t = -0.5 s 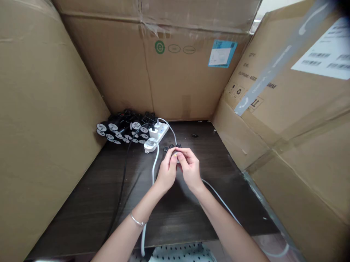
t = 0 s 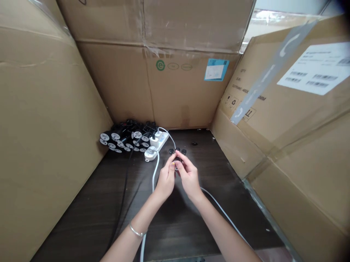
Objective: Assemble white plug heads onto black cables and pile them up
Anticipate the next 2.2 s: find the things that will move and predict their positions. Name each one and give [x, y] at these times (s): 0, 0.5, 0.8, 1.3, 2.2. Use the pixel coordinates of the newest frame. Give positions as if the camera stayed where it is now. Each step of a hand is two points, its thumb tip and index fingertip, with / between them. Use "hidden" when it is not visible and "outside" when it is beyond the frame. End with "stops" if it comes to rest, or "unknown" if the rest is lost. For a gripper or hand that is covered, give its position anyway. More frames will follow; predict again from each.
black cable piece with white round plug head: [177, 162] [176, 163] [176, 163] [171, 157] [122, 126]
left hand: [174, 163]/[176, 153] [174, 162]/[177, 154] [173, 164]/[176, 156] [164, 159]/[171, 153] [132, 132]/[127, 125]

